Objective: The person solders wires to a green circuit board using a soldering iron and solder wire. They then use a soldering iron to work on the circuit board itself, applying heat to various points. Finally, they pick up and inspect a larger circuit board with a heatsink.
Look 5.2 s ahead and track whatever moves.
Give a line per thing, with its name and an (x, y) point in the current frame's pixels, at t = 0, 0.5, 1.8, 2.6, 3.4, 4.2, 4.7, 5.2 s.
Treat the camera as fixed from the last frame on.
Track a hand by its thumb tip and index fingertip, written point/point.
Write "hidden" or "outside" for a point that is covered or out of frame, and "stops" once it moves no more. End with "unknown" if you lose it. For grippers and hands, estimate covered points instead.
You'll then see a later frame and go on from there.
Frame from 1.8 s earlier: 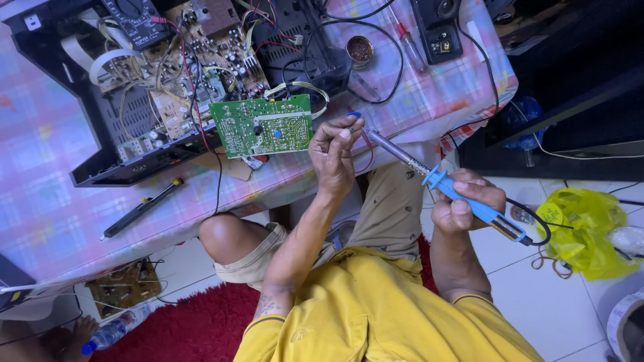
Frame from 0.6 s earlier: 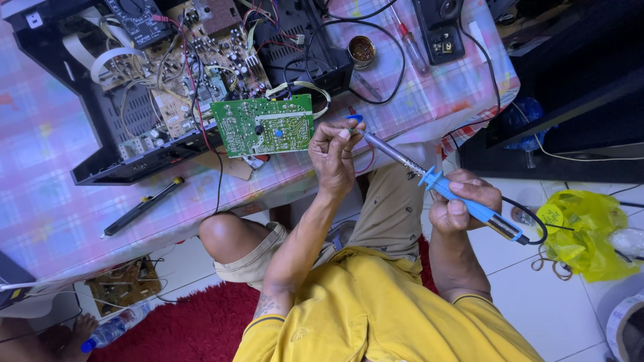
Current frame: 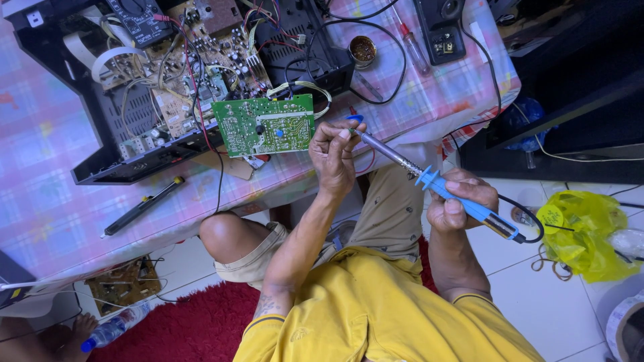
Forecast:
blue soldering iron: (432, 181) (431, 182) (488, 178) (541, 109) (478, 181) (498, 50) (493, 26) (480, 27)
blue solder wire spool: (354, 119) (355, 120) (337, 103) stops
tiny green circuit component: (352, 131) (352, 131) (363, 131) (417, 131) (338, 162) (355, 156) (382, 131) (371, 119)
left hand: (346, 131)/(344, 135) (347, 131)/(345, 136) (359, 133)/(360, 136) (409, 129)/(406, 131) (330, 168)/(332, 153) (349, 160)/(350, 148) (377, 135)/(375, 127) (371, 124)/(365, 119)
right hand: (451, 202)/(450, 189) (453, 204)/(450, 191) (514, 203)/(514, 193) (540, 122)/(544, 102) (491, 171)/(495, 148) (507, 52)/(508, 39) (501, 38)/(499, 29) (488, 41)/(485, 34)

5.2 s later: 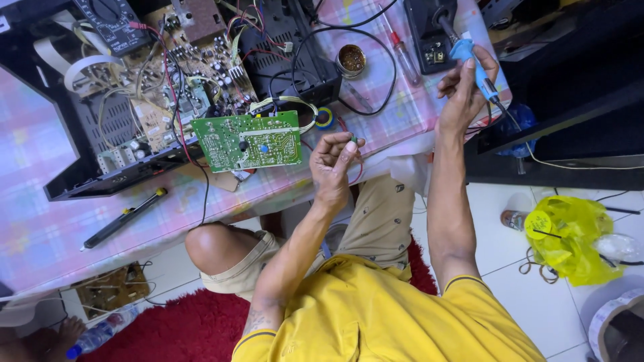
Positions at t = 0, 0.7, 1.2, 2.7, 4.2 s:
blue soldering iron: (463, 51) (453, 59) (453, 59) (419, 162) (432, 165)
tiny green circuit component: (354, 140) (348, 150) (345, 146) (347, 131) (343, 129)
left hand: (353, 145)/(348, 139) (345, 151)/(339, 145) (342, 147)/(340, 141) (345, 132)/(345, 130) (340, 132)/(343, 132)
right hand: (473, 62)/(470, 54) (358, 149)/(358, 131) (431, 101)/(452, 86) (432, 168)/(432, 158) (442, 179)/(448, 165)

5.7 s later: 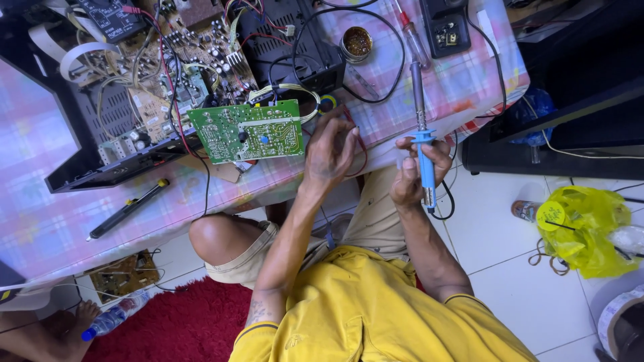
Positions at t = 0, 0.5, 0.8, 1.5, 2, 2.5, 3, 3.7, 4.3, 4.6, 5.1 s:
blue soldering iron: (424, 138) (441, 130) (434, 133) (425, 173) (427, 182) (431, 179) (483, 78) (479, 29) stops
blue solder wire spool: (326, 104) (327, 101) (357, 105) (363, 107) (364, 111) (366, 108) (371, 112) (376, 110) (383, 114) (383, 117) (381, 125)
flat white stick: (487, 29) (487, 29) (487, 29) (487, 29) (487, 29) (487, 29) (487, 29) (487, 29) (487, 29) (492, 27) (539, 55)
left hand: (358, 130)/(353, 128) (353, 122)/(354, 119) (352, 122)/(351, 118) (352, 128)/(350, 128) (348, 129)/(346, 131) (351, 128)/(349, 129) (357, 130)/(354, 131) (362, 128)/(362, 129) (372, 133)/(371, 133) (375, 137)/(375, 136) (377, 142)/(375, 143)
right hand: (409, 159)/(425, 149) (435, 149)/(442, 137) (431, 152)/(438, 141) (432, 193)/(434, 183) (436, 203)/(438, 194) (442, 196)/(443, 189) (484, 93)/(490, 79) (484, 39)/(492, 25) (523, 9)/(521, 3) (487, 30)/(490, 21) (541, 41)/(567, 1)

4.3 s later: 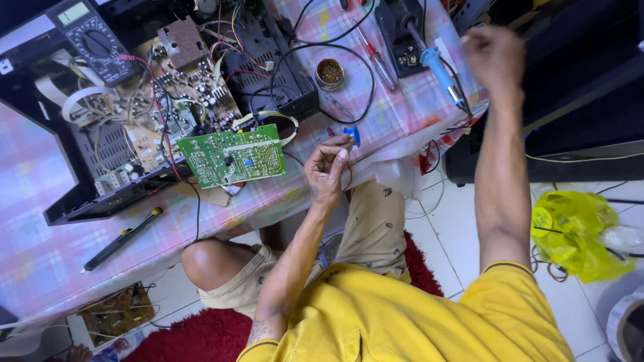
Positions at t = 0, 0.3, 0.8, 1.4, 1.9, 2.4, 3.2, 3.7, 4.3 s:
blue solder wire spool: (351, 135) (352, 137) (351, 144) hidden hidden hidden (337, 141) (353, 138) (338, 136)
flat white stick: (445, 52) (445, 54) (468, 77) (248, 198) (232, 219) (211, 210) (357, 119) hidden hidden
left hand: (344, 152)/(344, 153) (347, 155)/(347, 155) (350, 160)/(349, 161) (355, 157)/(350, 154) (348, 159)/(346, 154) (343, 160)/(342, 155) (332, 151)/(329, 153) (347, 149)/(346, 150) (333, 149)/(331, 150)
right hand: (467, 37)/(465, 33) (443, 57)/(443, 49) (472, 63)/(489, 31) (265, 183)/(255, 179) (248, 202)/(240, 203) (227, 187)/(221, 189) (379, 100)/(377, 92) (471, 252)/(459, 248) (425, 159)/(416, 141)

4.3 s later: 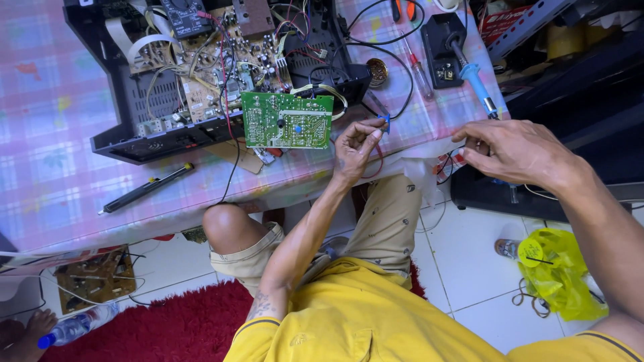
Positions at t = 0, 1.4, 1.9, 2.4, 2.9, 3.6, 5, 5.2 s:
blue soldering iron: (470, 73) (470, 73) (470, 73) (470, 73) (478, 120) (442, 157) (437, 158) (435, 158)
blue solder wire spool: (385, 123) (384, 105) stops
left hand: (378, 134)/(376, 135) (379, 121)/(378, 119) (379, 116)/(378, 113) (373, 114)/(373, 115) (371, 112)/(371, 113) (371, 116)/(370, 117) stops
right hand: (466, 152)/(457, 137) (386, 113)/(384, 105) (407, 112)/(416, 99) (485, 94)/(483, 88) (490, 137)/(501, 133) (464, 168)/(467, 160) (462, 173)/(465, 165) (460, 174)/(463, 166)

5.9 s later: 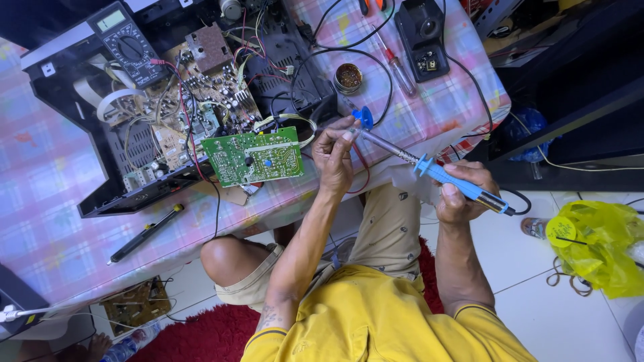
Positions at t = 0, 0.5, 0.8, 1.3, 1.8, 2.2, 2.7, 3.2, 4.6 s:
blue soldering iron: (426, 166) (424, 166) (426, 165) (425, 165) (427, 166) (445, 162) (429, 161) (425, 162) (424, 165)
right hand: (450, 186)/(454, 174) (450, 187)/(454, 175) (451, 185)/(455, 174) (450, 187)/(454, 174) (450, 186)/(456, 174) (468, 182)/(472, 172) (449, 181)/(455, 171) (445, 184)/(449, 173) (442, 187)/(447, 175)

